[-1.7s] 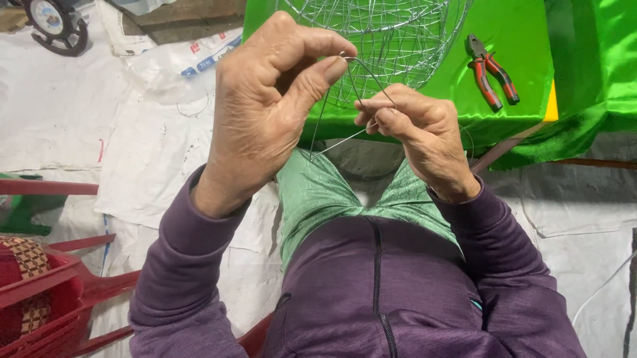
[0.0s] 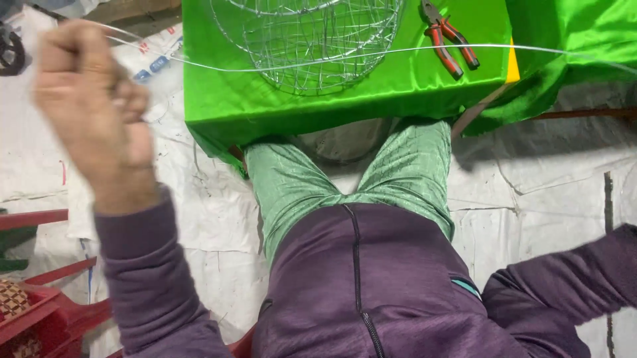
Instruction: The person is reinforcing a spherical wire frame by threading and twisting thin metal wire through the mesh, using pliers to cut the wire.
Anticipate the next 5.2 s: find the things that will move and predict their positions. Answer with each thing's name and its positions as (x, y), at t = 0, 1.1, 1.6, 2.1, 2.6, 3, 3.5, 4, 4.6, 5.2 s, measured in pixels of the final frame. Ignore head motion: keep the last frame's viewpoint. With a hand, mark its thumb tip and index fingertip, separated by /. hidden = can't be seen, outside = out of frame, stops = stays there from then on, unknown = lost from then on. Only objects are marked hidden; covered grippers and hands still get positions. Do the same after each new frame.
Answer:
thin bent wire frame with trailing strand: (124, 42) (256, 145) (279, 134) (298, 133) (286, 135) (289, 131) (282, 141) (253, 139) (181, 130) (276, 130)
left hand: (88, 25)/(83, 36) (202, 106)/(210, 107) (229, 103)/(233, 103) (245, 107)/(261, 101) (244, 107)/(246, 97) (249, 108)/(258, 108) (246, 113)/(253, 118) (199, 101)/(207, 110) (209, 145)/(183, 147) (278, 190)/(282, 184)
right hand: (563, 113)/(556, 110) (304, 151)/(273, 126) (299, 150)/(298, 141) (312, 140)/(323, 157) (305, 150)/(304, 148) (310, 133)/(314, 145) (306, 132)/(318, 147) (308, 150)/(295, 131) (345, 86)/(337, 72) (308, 144)/(263, 81)

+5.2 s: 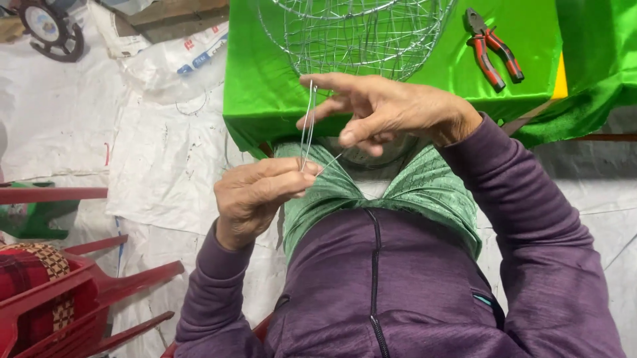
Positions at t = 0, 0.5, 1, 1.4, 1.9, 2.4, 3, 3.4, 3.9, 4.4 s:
thin bent wire frame with trailing strand: (311, 129) (326, 123) (325, 128) (330, 133) (320, 139) (317, 132) (335, 128) (317, 135) (308, 137) (318, 134)
left hand: (306, 187)/(312, 182) (277, 152)/(283, 135) (284, 161)/(287, 142) (304, 169)/(289, 146) (284, 170)/(279, 158) (278, 165)/(271, 152) (313, 166)/(312, 156) (288, 158)/(282, 143) (275, 162)/(273, 145) (280, 154)/(286, 139)
right hand: (340, 145)/(302, 81) (347, 80)/(354, 90) (351, 89)/(356, 106) (362, 89)/(365, 105) (344, 121)/(344, 110) (357, 159)/(339, 129) (367, 147)/(360, 129) (364, 158)/(352, 144) (351, 153)/(346, 108) (359, 149)/(349, 113)

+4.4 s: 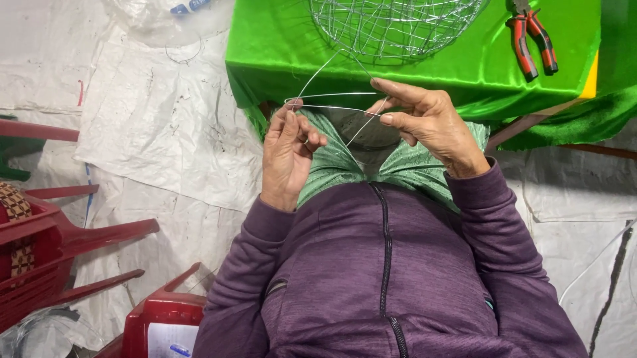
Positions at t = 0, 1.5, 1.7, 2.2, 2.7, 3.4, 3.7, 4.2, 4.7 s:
thin bent wire frame with trailing strand: (336, 96) (366, 65) (366, 70) (367, 77) (366, 81) (371, 64) (380, 53) (390, 57) (405, 65)
left hand: (290, 113)/(298, 98) (303, 54)/(306, 50) (308, 62)/(311, 53) (324, 76)/(328, 72) (320, 81)/(322, 83) (324, 91)/(322, 86) (332, 86)/(328, 81) (329, 79)/(324, 69) (346, 98)/(343, 86)
right hand: (380, 120)/(375, 76) (397, 112)/(392, 73) (399, 110)/(392, 81) (406, 112)/(399, 71) (408, 114)/(396, 83) (423, 90)/(401, 72) (418, 80)/(406, 66) (432, 87)/(420, 85) (448, 91)/(441, 94)

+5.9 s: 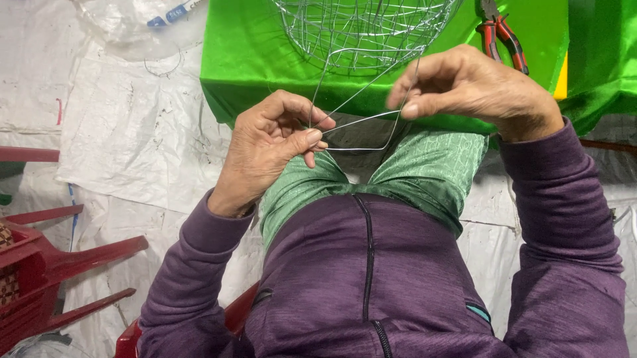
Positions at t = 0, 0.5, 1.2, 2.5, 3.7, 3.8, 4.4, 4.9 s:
thin bent wire frame with trailing strand: (361, 97) (359, 102) (351, 97) (350, 93) (337, 91) (339, 93) (342, 103) (348, 93)
left hand: (323, 137)/(318, 123) (320, 135)/(322, 104) (311, 131)/(310, 119) (304, 125)/(300, 114) (285, 107)/(286, 100) (286, 110)/(285, 102) (289, 119)/(289, 111) (297, 111)/(299, 99)
right hand: (404, 117)/(390, 105) (389, 119)/(364, 98) (395, 110)/(384, 106) (395, 111)/(377, 103) (377, 116)/(372, 107) (376, 117)/(371, 108) (352, 129)/(360, 127) (359, 115)/(369, 111)

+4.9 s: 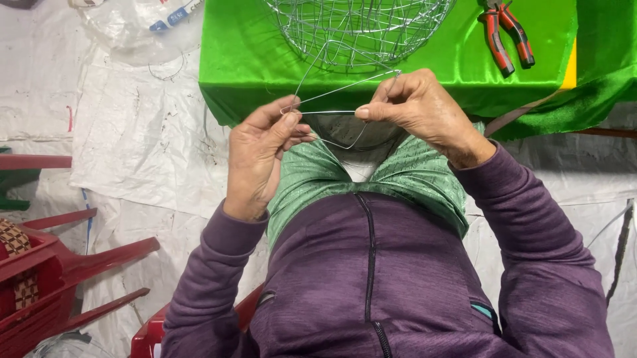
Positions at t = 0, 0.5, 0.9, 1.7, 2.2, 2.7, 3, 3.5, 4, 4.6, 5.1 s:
thin bent wire frame with trailing strand: (343, 93) (345, 90) (360, 68) (387, 77) (393, 80) (386, 70) (370, 30) (331, 36) (324, 35) (318, 36) (332, 37)
left hand: (292, 114)/(294, 102) (309, 125)/(304, 121) (333, 87)/(333, 74) (353, 85)/(362, 94) (362, 88)/(364, 99) (349, 77)/(354, 83) (312, 74)/(305, 30) (241, 58)/(242, 16) (236, 49)/(238, 14) (232, 44)/(242, 30) (256, 45)/(258, 37)
right hand: (355, 115)/(366, 111) (364, 114)/(367, 112) (460, 59)/(493, 5) (372, 53)/(399, 32) (380, 54)/(394, 27) (374, 46)/(389, 0) (430, 61)/outside (389, 89)/(369, 27) (380, 89)/(373, 57) (369, 86)/(362, 62) (386, 81)/(380, 61)

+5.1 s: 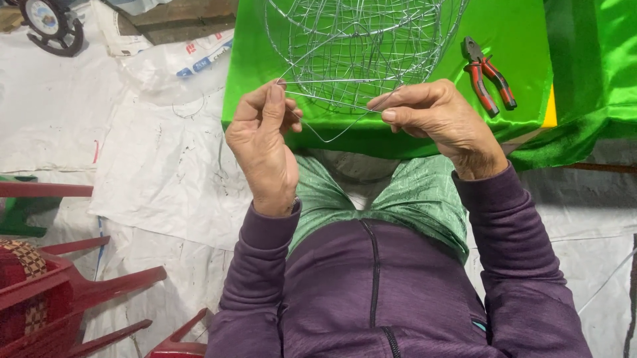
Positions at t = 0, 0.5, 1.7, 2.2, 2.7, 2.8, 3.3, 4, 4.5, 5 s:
thin bent wire frame with trailing strand: (336, 84) (341, 83) (347, 88) (351, 89) (352, 93) (353, 94) (353, 97) (350, 102) (347, 102) (345, 104)
left hand: (275, 90)/(276, 83) (277, 91)/(280, 84) (293, 103)/(297, 91) (310, 121)/(296, 92) (300, 115)/(293, 105) (302, 115)/(295, 101) (302, 116)/(303, 104) (300, 118)/(302, 108) (298, 117)/(301, 107) (300, 118)/(303, 113)
right hand: (382, 118)/(376, 102) (382, 118)/(375, 101) (384, 113)/(386, 112) (390, 111)/(391, 110) (389, 121)/(386, 118) (389, 120)/(383, 115) (387, 122)/(381, 116) (385, 125)/(380, 121) stops

